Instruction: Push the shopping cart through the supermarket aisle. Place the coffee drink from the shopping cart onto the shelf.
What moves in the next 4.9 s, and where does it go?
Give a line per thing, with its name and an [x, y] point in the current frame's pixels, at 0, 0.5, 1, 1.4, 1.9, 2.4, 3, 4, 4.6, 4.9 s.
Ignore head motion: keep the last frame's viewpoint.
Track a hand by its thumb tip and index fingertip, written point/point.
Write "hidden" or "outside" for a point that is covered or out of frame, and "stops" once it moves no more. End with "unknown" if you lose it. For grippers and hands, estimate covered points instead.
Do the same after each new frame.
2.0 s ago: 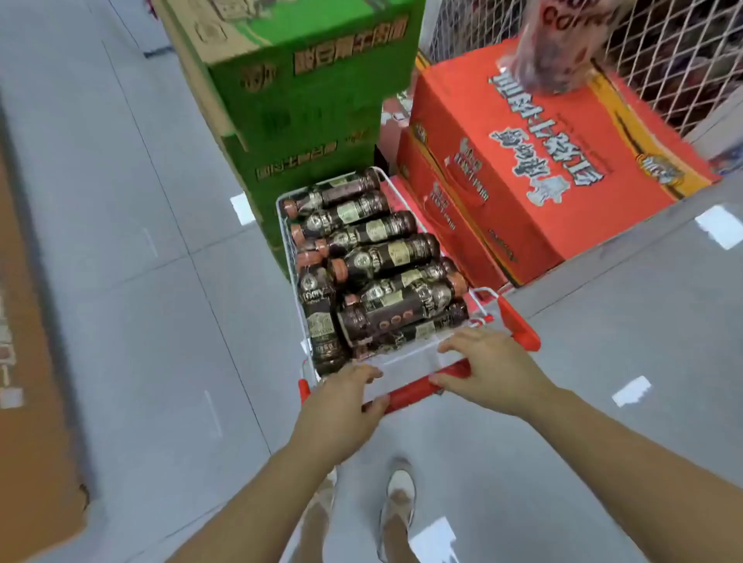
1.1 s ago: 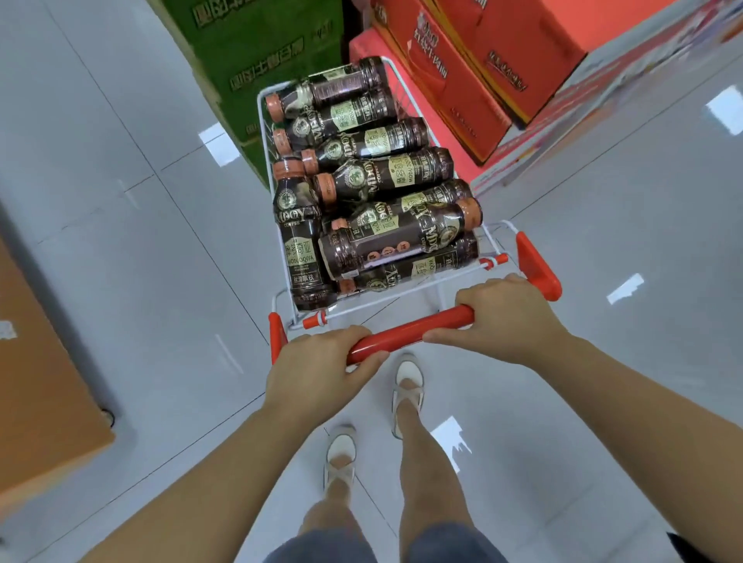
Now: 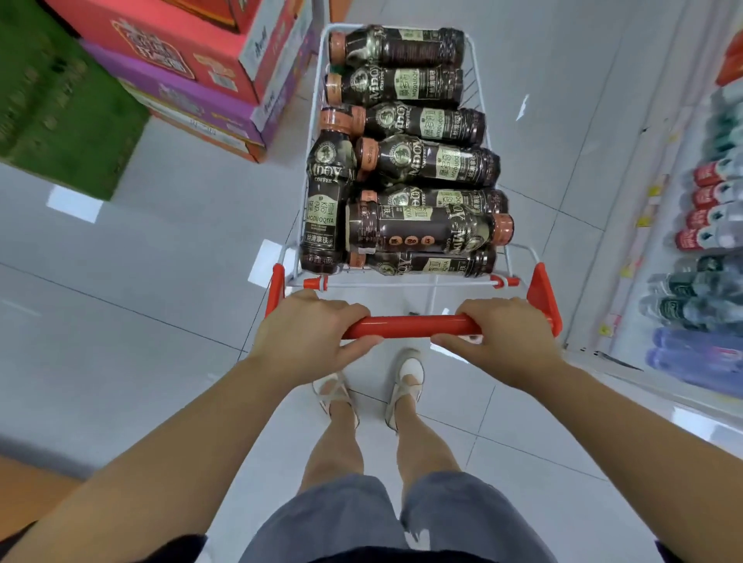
small shopping cart with red handle: [406, 186] [554, 101] [671, 5] outside outside outside outside outside stops
dark coffee bottle with brown cap: [427, 228] [427, 228] [427, 228] [427, 228] [427, 228] [427, 228] [427, 228] [427, 228] outside outside
dark coffee bottle with brown cap: [326, 194] [326, 194] [326, 194] [326, 194] [326, 194] [326, 194] [326, 194] [326, 194] outside outside
left hand: [381, 329]/[360, 325] [505, 209]/[481, 201] [611, 88]/[567, 94] outside/[647, 8] outside outside outside outside outside outside
right hand: [433, 336]/[457, 330] [549, 224]/[571, 242] [655, 112]/[662, 143] [732, 21]/[728, 65] outside outside outside outside outside outside

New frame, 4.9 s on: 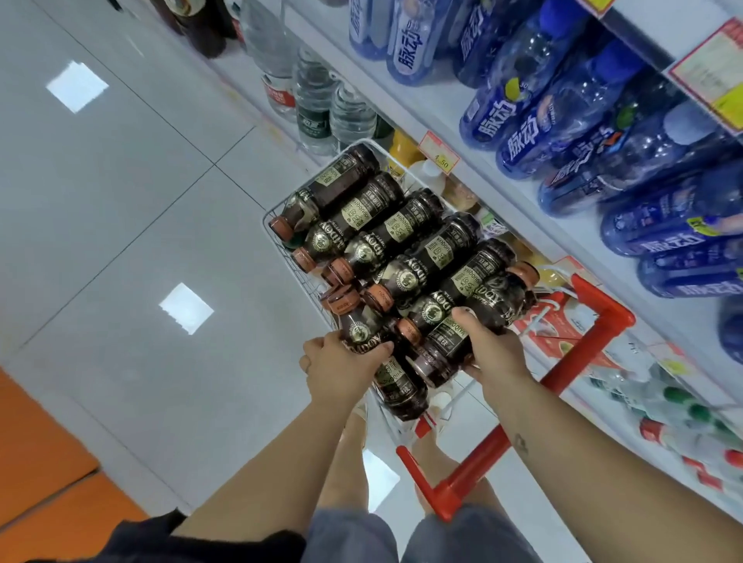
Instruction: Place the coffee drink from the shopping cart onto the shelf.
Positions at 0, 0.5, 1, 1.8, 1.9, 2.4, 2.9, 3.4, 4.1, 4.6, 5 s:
dark coffee bottle with brown cap: [474, 325] [579, 338] hidden hidden hidden hidden hidden hidden hidden hidden hidden
dark coffee bottle with brown cap: [378, 354] [465, 355] hidden hidden hidden hidden hidden hidden hidden hidden hidden
left hand: [389, 341]/[345, 333] [487, 334]/[435, 251] unknown
right hand: [452, 306]/[474, 325] [543, 318]/[544, 307] unknown

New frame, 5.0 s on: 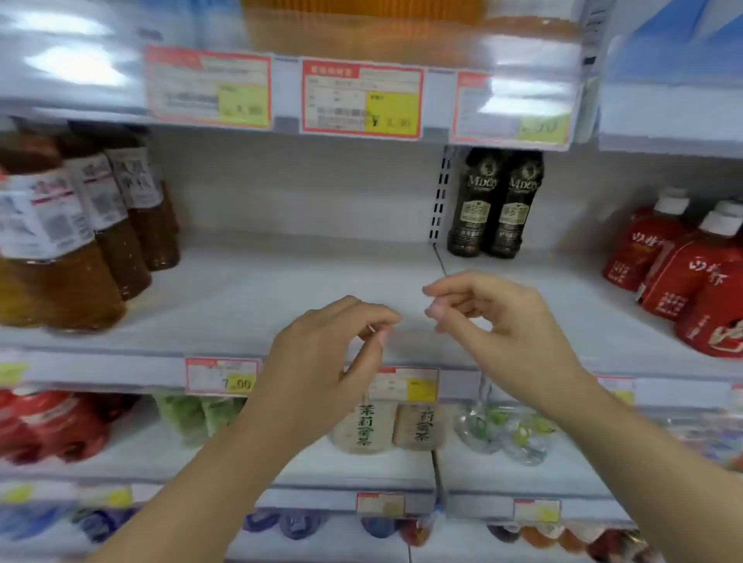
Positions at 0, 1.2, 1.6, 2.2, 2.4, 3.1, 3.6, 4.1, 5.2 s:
dark coffee bottle with brown cap: hidden outside outside outside outside [515, 341] [610, 237] stops
dark coffee bottle with brown cap: hidden outside outside outside outside [337, 399] [542, 285] [546, 278] [494, 241]
left hand: [386, 331]/[404, 320] outside outside outside outside [366, 381]/[325, 347] [703, 270]/[604, 225] [659, 259]/[605, 224] [505, 263]/[515, 226]
right hand: [427, 310]/[420, 298] outside outside outside outside/[93, 523] [493, 362]/[480, 358] [573, 268]/[581, 259] [567, 268]/[593, 260] [485, 239]/[516, 219]

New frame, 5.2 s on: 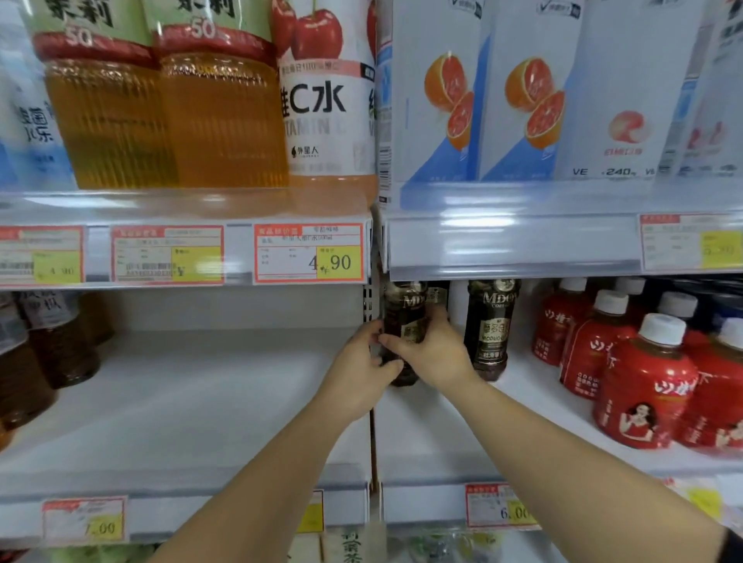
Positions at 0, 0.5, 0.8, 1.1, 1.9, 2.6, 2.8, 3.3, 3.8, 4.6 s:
dark coffee bottle with brown cap: [491, 325] [485, 322] [472, 312] [465, 318] [469, 302] hidden hidden hidden hidden hidden
dark coffee bottle with brown cap: [403, 331] [404, 325] [403, 325] [404, 328] [399, 314] hidden hidden hidden hidden hidden
left hand: [399, 360]/[400, 323] [414, 347]/[393, 315] [407, 343]/[394, 316] [409, 341]/[396, 313] [396, 342]/[386, 314] outside outside outside outside outside
right hand: [382, 335]/[418, 309] [470, 340]/[494, 313] [462, 318]/[484, 299] [459, 314]/[477, 302] [444, 362]/[443, 345] outside outside outside outside outside

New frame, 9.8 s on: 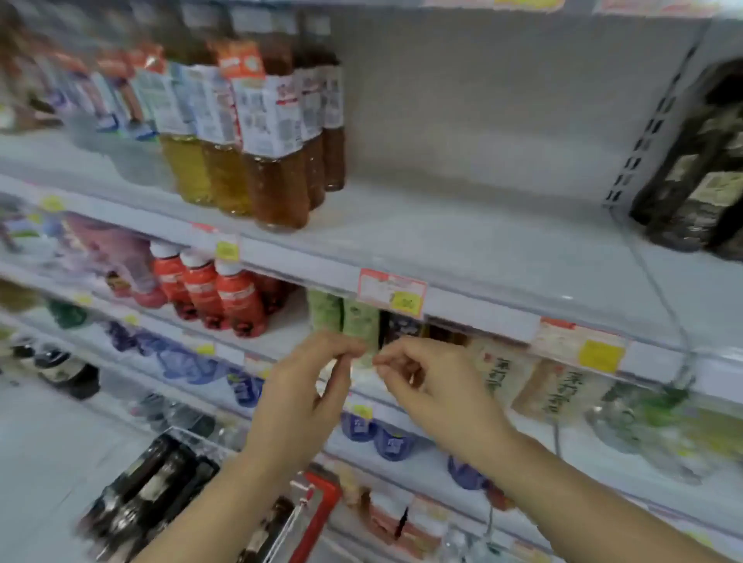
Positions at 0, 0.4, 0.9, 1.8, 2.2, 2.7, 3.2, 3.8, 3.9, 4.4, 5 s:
dark coffee bottle with brown cap: hidden outside outside outside [150, 512] [243, 366] outside outside outside outside outside
dark coffee bottle with brown cap: hidden [214, 501] [214, 501] [214, 508] [197, 432] [339, 308] outside outside outside outside outside
left hand: [353, 355]/[372, 348] [126, 504]/[143, 489] outside/[139, 537] outside/[129, 546] [137, 485]/[124, 447] [251, 313]/[213, 230] outside outside outside outside outside
right hand: [378, 366]/[370, 365] [221, 493]/[224, 489] [235, 527]/[232, 491] [203, 526]/[173, 511] [175, 441]/[184, 403] [301, 352]/[330, 272] outside outside outside outside outside

